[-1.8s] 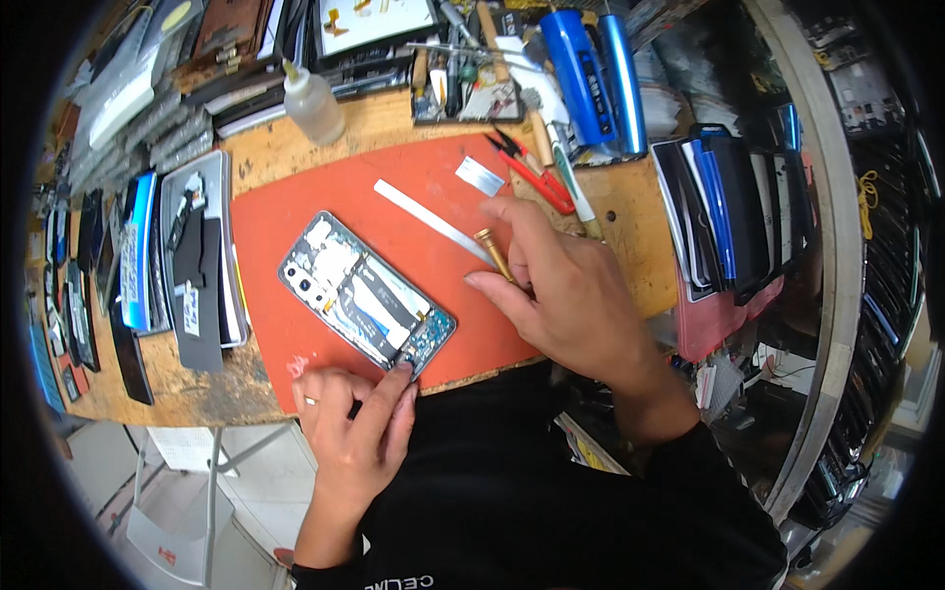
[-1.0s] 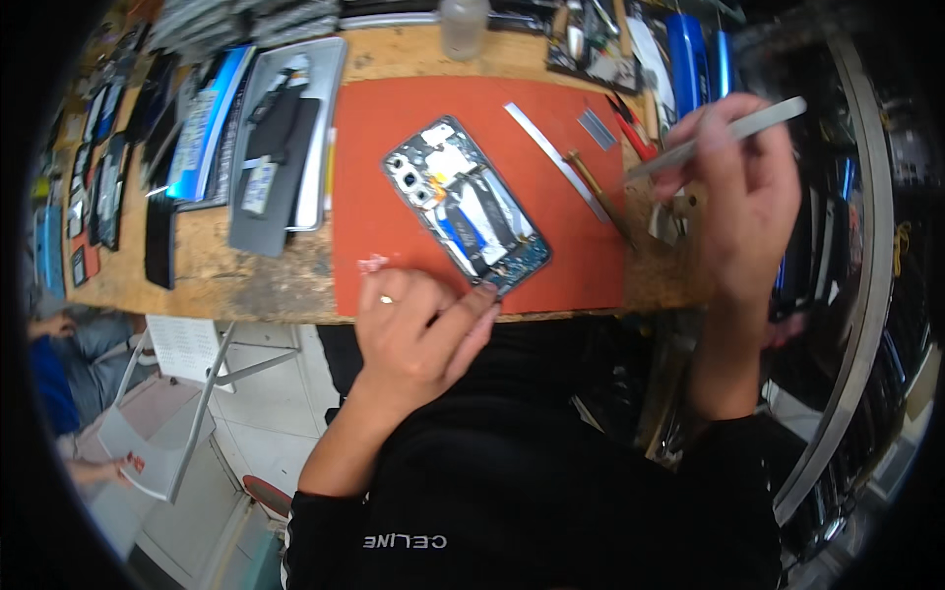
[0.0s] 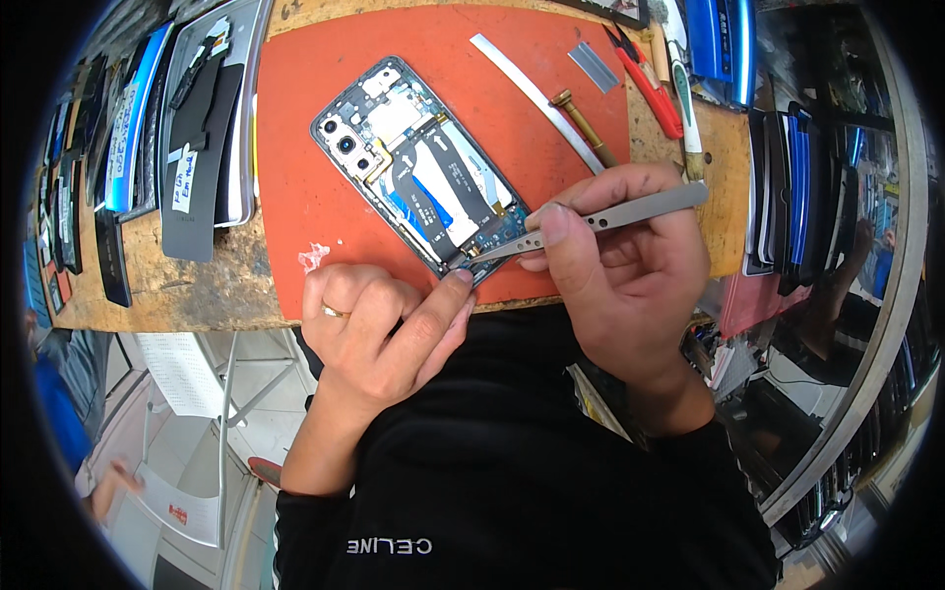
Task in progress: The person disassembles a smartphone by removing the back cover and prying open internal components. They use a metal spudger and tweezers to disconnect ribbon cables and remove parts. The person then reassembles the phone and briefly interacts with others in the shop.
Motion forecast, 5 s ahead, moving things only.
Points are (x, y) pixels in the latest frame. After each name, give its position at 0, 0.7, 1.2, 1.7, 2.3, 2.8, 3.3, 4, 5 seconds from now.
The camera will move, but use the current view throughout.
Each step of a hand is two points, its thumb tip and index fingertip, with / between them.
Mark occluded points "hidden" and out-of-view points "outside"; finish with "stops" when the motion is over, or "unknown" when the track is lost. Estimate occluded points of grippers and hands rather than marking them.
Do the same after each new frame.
metal tweezers: (588, 224) (588, 216) (598, 224) (600, 232) (596, 208) (591, 205) stops
right hand: (546, 222)/(570, 198) (565, 201)/(580, 184) (562, 219)/(588, 190) (555, 229)/(584, 198) (566, 193)/(580, 172) (560, 189)/(578, 166) (560, 188)/(576, 165) (557, 192)/(572, 167) (558, 195)/(574, 177)

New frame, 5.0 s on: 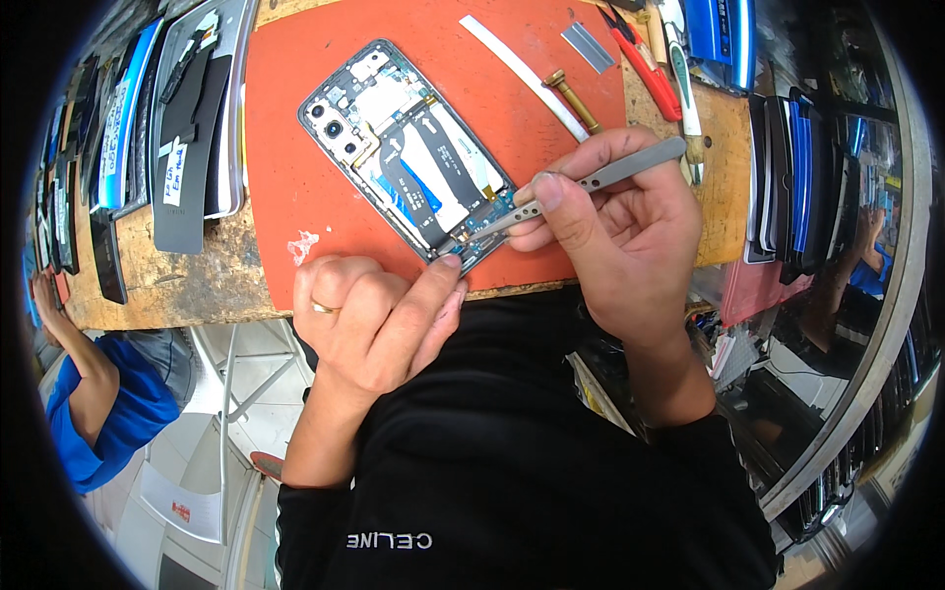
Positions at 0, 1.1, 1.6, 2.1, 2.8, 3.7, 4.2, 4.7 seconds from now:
metal tweezers: (576, 189) (574, 188) (576, 185) (567, 184) (560, 182) (656, 161) (633, 123) (634, 116)
left hand: (449, 282)/(446, 259) (447, 281)/(430, 261) (449, 283)/(430, 261) (453, 282)/(430, 262) (451, 282)/(428, 263) (422, 292)/(429, 259) (440, 275)/(433, 256) (450, 261)/(443, 246)
right hand: (546, 176)/(562, 158) (537, 181)/(555, 162) (541, 178)/(562, 156) (530, 181)/(548, 158) (526, 174)/(548, 148) (626, 162)/(641, 136) (647, 133)/(658, 118) outside

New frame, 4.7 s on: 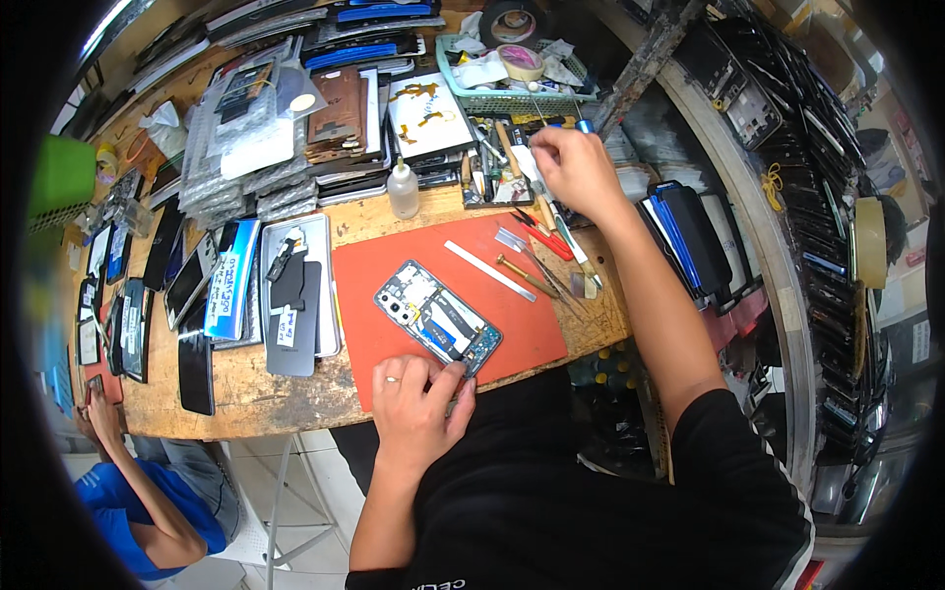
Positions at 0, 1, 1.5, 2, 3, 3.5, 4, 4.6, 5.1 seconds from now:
opened smartphone: (437, 319) (454, 310) (447, 312) (452, 316) (476, 319) (472, 312) (475, 303) (504, 293) (494, 300)
left hand: (465, 383)/(459, 371) (492, 373)/(480, 359) (483, 374)/(473, 361) (485, 380)/(475, 369) (503, 396)/(489, 380) (505, 389)/(493, 372) (511, 379)/(501, 366) (536, 372)/(535, 343) (533, 377)/(526, 341)
right hand: (537, 151)/(533, 143) (337, 112)/(347, 111) unknown

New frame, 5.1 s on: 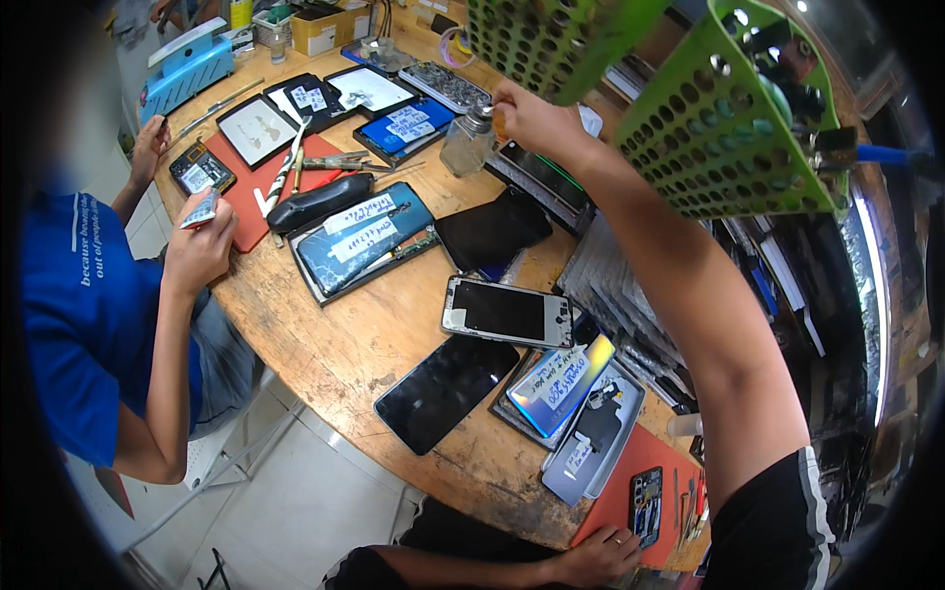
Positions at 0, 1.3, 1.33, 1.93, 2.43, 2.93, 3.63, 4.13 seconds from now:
yellow cotton swab: hidden (677, 353) (692, 386) (633, 542) stops
left hand: (625, 563)/(646, 542) (597, 562)/(611, 547) (596, 560)/(612, 546) (592, 558)/(611, 543) (595, 558)/(613, 543) stops
right hand: (500, 96)/(498, 89) (672, 369)/(668, 351) (683, 398)/(681, 384) (634, 546)/(645, 540) stops

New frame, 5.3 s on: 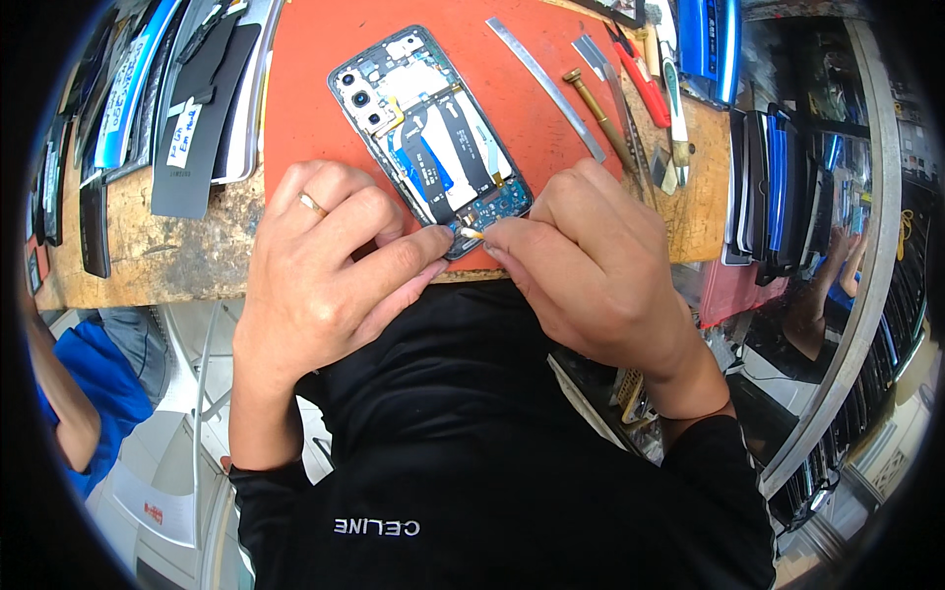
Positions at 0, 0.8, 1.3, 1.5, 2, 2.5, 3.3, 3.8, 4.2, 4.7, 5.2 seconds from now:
opened smartphone: (428, 140) (430, 141) (432, 140) (431, 142) (431, 142) (434, 133) (428, 142) (412, 114) (427, 96) (423, 111) (385, 86)
yellow cotton swab: (475, 235) (523, 193) (608, 197) (619, 196) (661, 134) (638, 136) (628, 140) stops
gray phone back cover with label: (189, 137) (189, 137) (189, 137) (189, 137) (189, 137) (189, 137) (189, 137) (189, 137) (203, 127) (164, 190) (462, 88)
left hand: (424, 271)/(432, 241) (418, 297)/(429, 266) (436, 283)/(455, 240) (432, 312)/(446, 279) (417, 246)/(423, 229) (420, 223)/(414, 206) (218, 352)/(198, 325) (243, 397)/(238, 392) (195, 169)/(159, 159) (166, 272)/(155, 234) (460, 271)/(444, 240)
right hand: (506, 248)/(502, 231) (546, 212)/(549, 194) (596, 200)/(608, 188) (605, 198)/(618, 191) (640, 127)/(652, 134) (616, 124)/(630, 128) (627, 122)/(650, 85) (412, 172)/(460, 57) (436, 150)/(468, 67) (419, 169)/(458, 77) (468, 179)/(394, 106)

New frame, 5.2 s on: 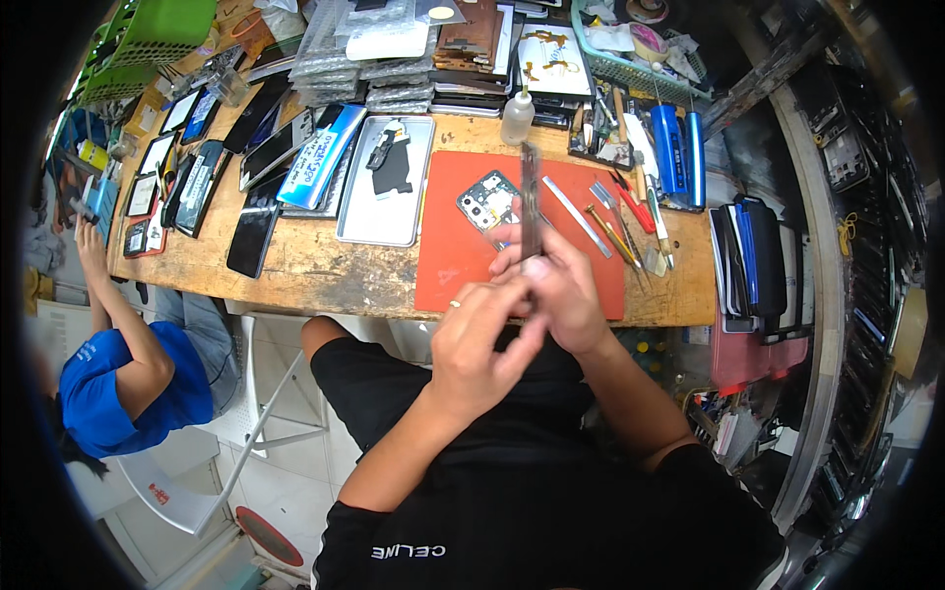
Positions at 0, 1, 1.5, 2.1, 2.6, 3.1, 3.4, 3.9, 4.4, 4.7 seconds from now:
opened smartphone: (495, 211) (495, 211) (495, 211) (499, 229) (523, 217) (169, 444) (180, 569) (156, 552) (104, 498) hidden
gray phone back cover with label: (530, 214) (507, 245) (511, 214) (504, 226) (554, 225) (199, 425) (187, 559) (156, 547) (105, 494) (89, 466)
left hand: (526, 311)/(521, 282) (428, 169)/(447, 183) (405, 199)/(420, 188) (445, 218)/(449, 201) (534, 185)/(521, 191) (191, 402)/(202, 377) (184, 555)/(188, 537) (156, 548)/(162, 537) (109, 501)/(111, 479) (102, 473)/(98, 453)
right hand: (532, 255)/(495, 223) (563, 238)/(478, 231) (511, 252)/(533, 204) (504, 269)/(516, 223) (538, 262)/(551, 193) (233, 468)/(178, 409) (215, 580)/(178, 543) (174, 568)/(163, 541) (121, 516)/(109, 479) (101, 488)/(82, 449)

